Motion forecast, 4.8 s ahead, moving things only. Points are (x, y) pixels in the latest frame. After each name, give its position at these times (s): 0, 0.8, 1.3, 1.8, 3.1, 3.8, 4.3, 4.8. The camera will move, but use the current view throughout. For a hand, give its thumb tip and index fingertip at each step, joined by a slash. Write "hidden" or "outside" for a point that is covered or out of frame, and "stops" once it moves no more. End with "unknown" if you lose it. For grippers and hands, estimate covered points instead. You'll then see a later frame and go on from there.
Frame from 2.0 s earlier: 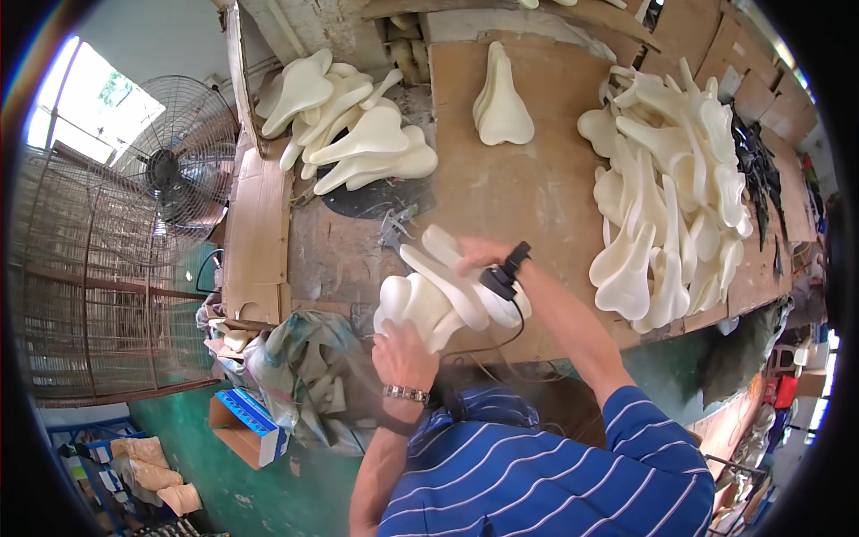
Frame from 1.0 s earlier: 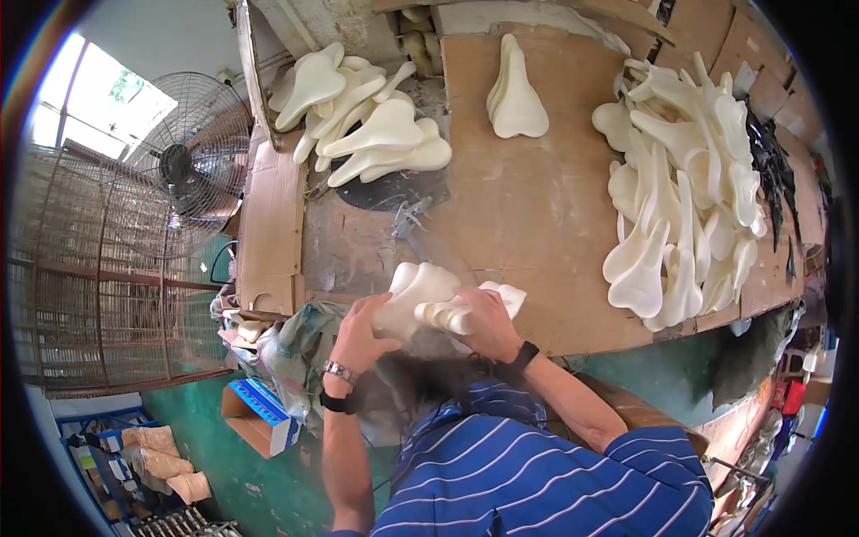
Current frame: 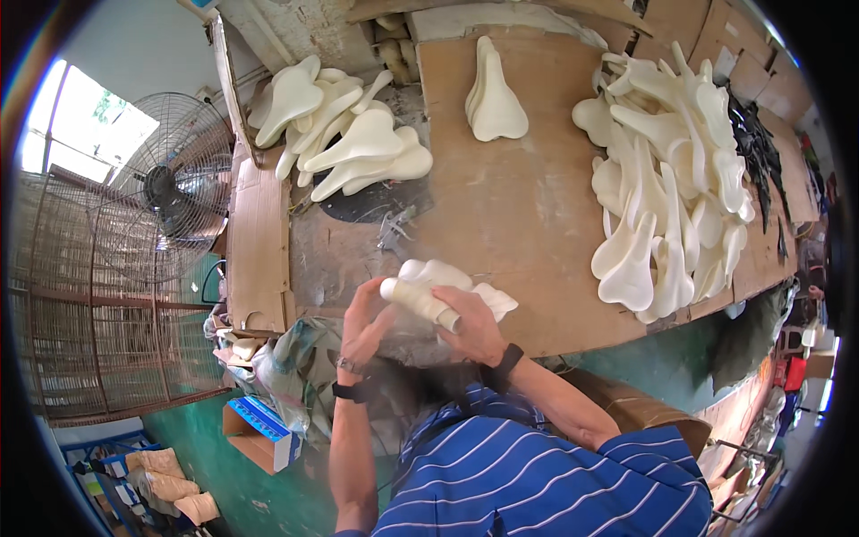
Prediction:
stack of white foam saddle pads: (436, 298) (413, 297) (501, 275) (527, 272) (414, 296) (469, 287) (463, 285) (476, 264)
small bunch of white foam saddle pads: hidden hidden (347, 389) (353, 390) (318, 389) (411, 274) (411, 278) (429, 250)
left hand: (396, 309)/(386, 281) (360, 348)/(360, 344) (358, 403)/(338, 394) (356, 395)/(353, 389) (326, 394)/(311, 389) (435, 300)/(409, 272) (420, 298)/(400, 261) (437, 262)/(417, 235)
right hand: (438, 329)/(437, 291) (442, 285)/(439, 245) (543, 257)/(566, 221) (580, 247)/(586, 219) (454, 285)/(455, 245) (465, 301)/(442, 275) (465, 291)/(446, 265) (479, 284)/(467, 247)

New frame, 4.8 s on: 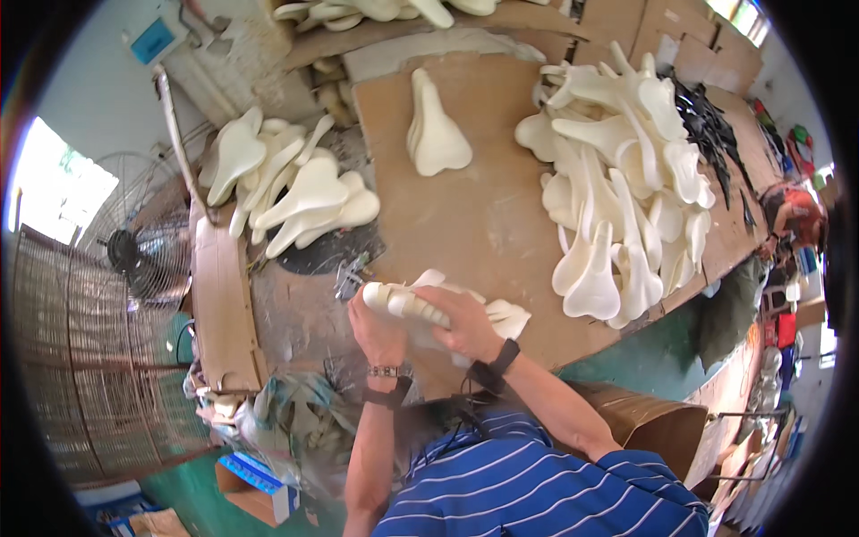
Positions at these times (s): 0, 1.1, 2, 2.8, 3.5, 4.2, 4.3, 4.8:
stack of white foam saddle pads: (432, 306) (461, 234) (454, 209) (465, 231) stops
small bunch of white foam saddle pads: (384, 298) (449, 182) hidden hidden hidden hidden hidden hidden
metal spray gun: (350, 277) (350, 277) (350, 277) (381, 309) (604, 472) (615, 487) (616, 477) (627, 473)
left hand: (394, 307)/(370, 284) (452, 189)/(446, 167) (374, 311)/(348, 308) (432, 348)/(417, 336) (478, 403)/(475, 378) (441, 325)/(435, 297) (444, 323)/(440, 294) (441, 311)/(437, 292)
right hand: (438, 325)/(419, 291) (476, 238)/(479, 201) (465, 210)/(488, 191) (480, 378)/(492, 343) (590, 467)/(607, 442) (601, 497)/(614, 464) (602, 492)/(614, 459) (608, 489)/(630, 455)

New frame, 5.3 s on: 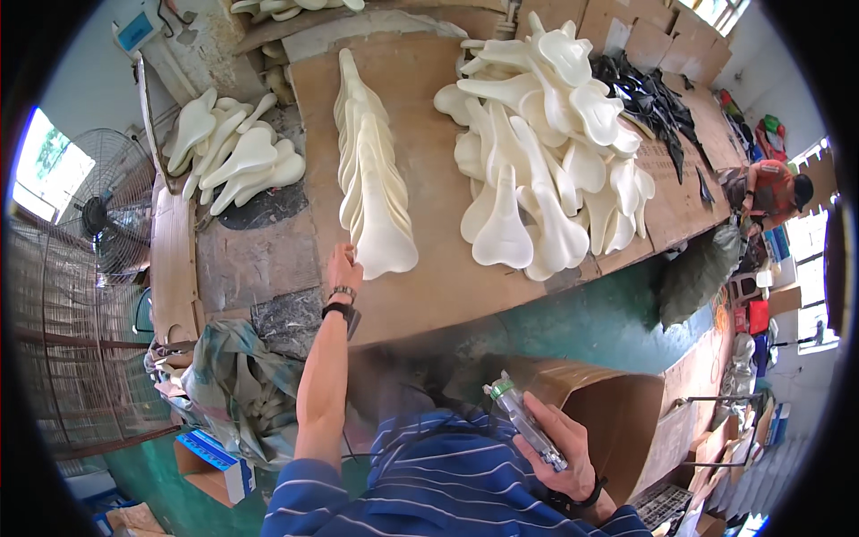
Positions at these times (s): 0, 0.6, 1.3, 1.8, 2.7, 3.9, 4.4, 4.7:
metal spray gun: (521, 416) (513, 378) (482, 364) (486, 351) (465, 353) (470, 334) stops
pair of white foam saddle pads: (384, 239) (349, 296) (388, 243) (410, 295) (283, 127) stops
few nested white foam saddle pads: hidden hidden hidden hidden (380, 209) (341, 243) (375, 217) (358, 231)
left hand: (355, 267)/(350, 251) (332, 318)/(326, 311) (370, 274)/(366, 261) (379, 304)/(379, 291) (347, 237)/(348, 216) (315, 267)/(310, 258) (356, 235)/(341, 218) (336, 254)/(330, 239)
right hand: (517, 442)/(526, 397) (508, 403)/(521, 354) (479, 383)/(488, 343) (484, 367)/(491, 330) (470, 385)/(473, 336) (470, 367)/(482, 315) stops

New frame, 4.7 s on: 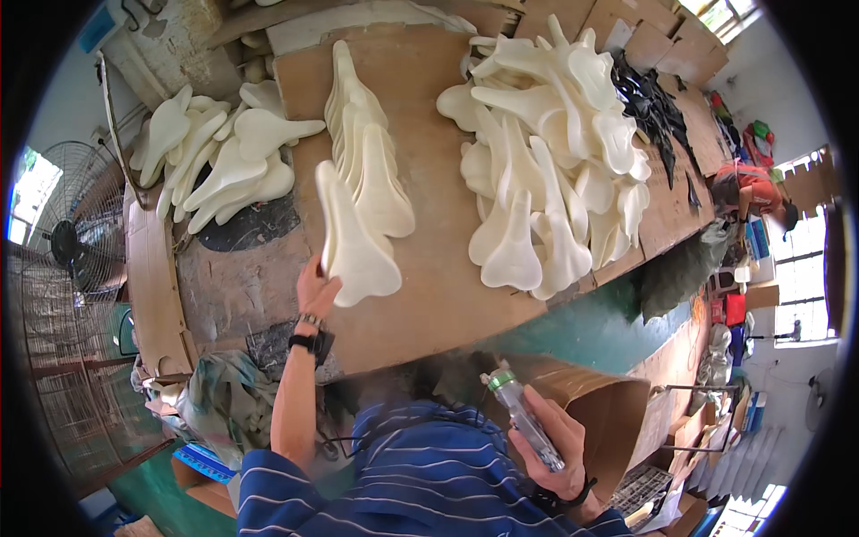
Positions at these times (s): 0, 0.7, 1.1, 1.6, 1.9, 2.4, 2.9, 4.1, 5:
metal spray gun: (521, 413) (517, 403) (497, 391) (468, 377) (473, 367) (476, 354) (482, 376) (509, 344) (481, 344)
few nested white foam saddle pads: (357, 252) (391, 225) (375, 262) (229, 240) (230, 251) (218, 244) (216, 235) stops
white foam saddle pad: hidden hidden hidden hidden hidden hidden (379, 193) (368, 189) (407, 246)
left hand: (334, 278)/(325, 259) (368, 244)/(360, 219) (347, 284)/(336, 257) (242, 265)/(231, 260) (251, 272)/(239, 273) (224, 264)/(205, 262) (291, 227)/(283, 207) (340, 222)/(336, 209) (380, 277)/(380, 267)
right hand: (513, 433)/(527, 389) (507, 421)/(525, 378) (489, 409)/(502, 367) (459, 389)/(469, 347) (465, 382)/(475, 340) (467, 369)/(476, 328) (478, 396)/(485, 352) (496, 363)/(516, 310) (473, 365)/(483, 316)

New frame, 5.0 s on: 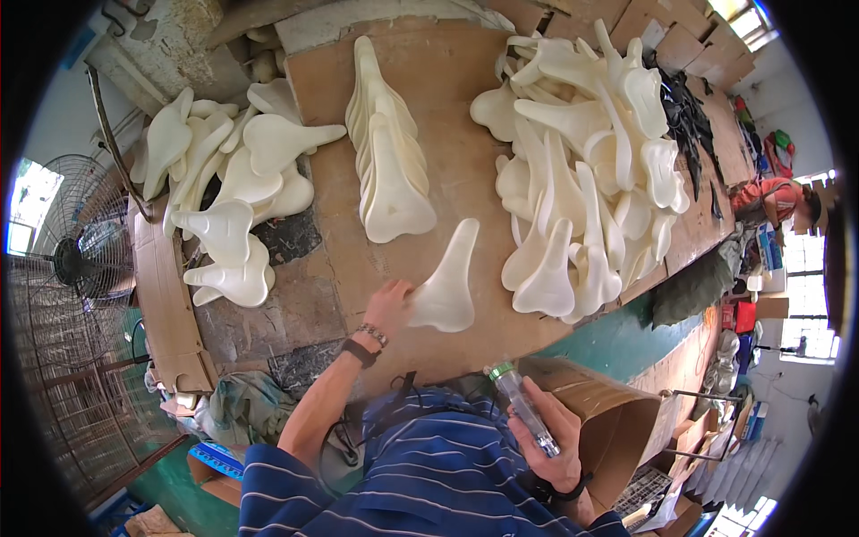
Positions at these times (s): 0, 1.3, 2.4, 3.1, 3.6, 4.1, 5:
metal spray gun: (521, 405) (524, 386) (512, 383) (502, 384) (501, 383) (498, 383) (494, 380)
white foam saddle pad: (444, 289) (182, 138) stops
white foam saddle pad: (396, 201) (425, 228) (303, 295) (303, 285) (393, 233) (409, 241) (417, 251)
left hand: (409, 302)/(408, 292) (411, 250)/(406, 232) (345, 287)/(352, 286) (307, 270)/(332, 256) (388, 256)/(379, 232) (405, 260)/(394, 239) (408, 262)/(401, 245)
right hand: (511, 423)/(525, 381) (516, 400)/(526, 363) (505, 399)/(516, 360) (496, 402)/(506, 362) (496, 396)/(503, 361) (493, 397)/(500, 361) (490, 392)/(496, 359)

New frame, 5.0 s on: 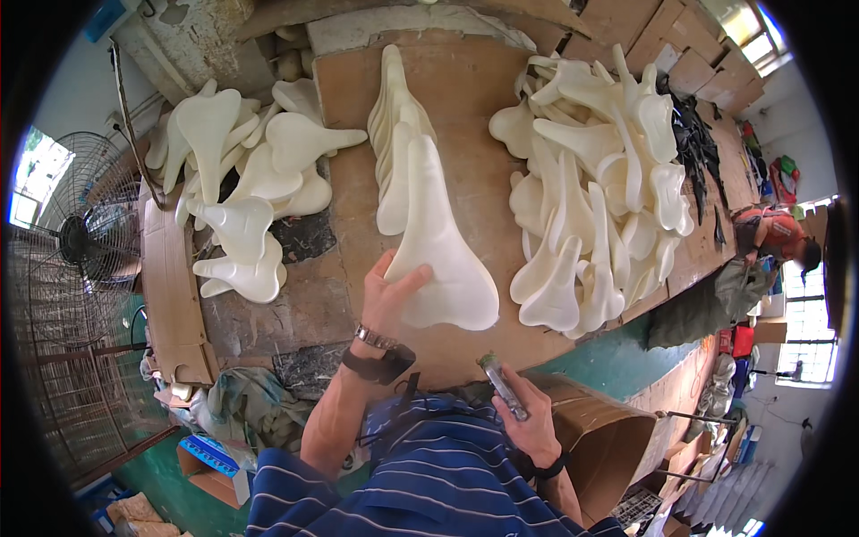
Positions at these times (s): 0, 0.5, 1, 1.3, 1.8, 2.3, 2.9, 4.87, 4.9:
metal spray gun: (502, 387) (498, 380) (472, 312) (487, 300) (487, 300) (487, 300) hidden (474, 318) (476, 318)
white foam saddle pad: (438, 258) (436, 254) (382, 271) (394, 277) (396, 278) (407, 273) (486, 297) (365, 262) (356, 261)
left hand: (428, 268)/(421, 252) (422, 269)/(419, 254) (407, 289)/(425, 289) (413, 292)/(435, 292) (414, 291)/(438, 294) (412, 288)/(437, 293) (451, 277)/(440, 292) (354, 289)/(353, 283) (344, 288)/(343, 282)
right hand: (498, 399)/(506, 366) (493, 389)/(500, 358) (475, 332)/(478, 305) (418, 339)/(431, 293) (411, 352)/(426, 303) (419, 356)/(438, 303) (458, 367)/(459, 340) (481, 356)/(492, 321) (480, 356)/(492, 321)

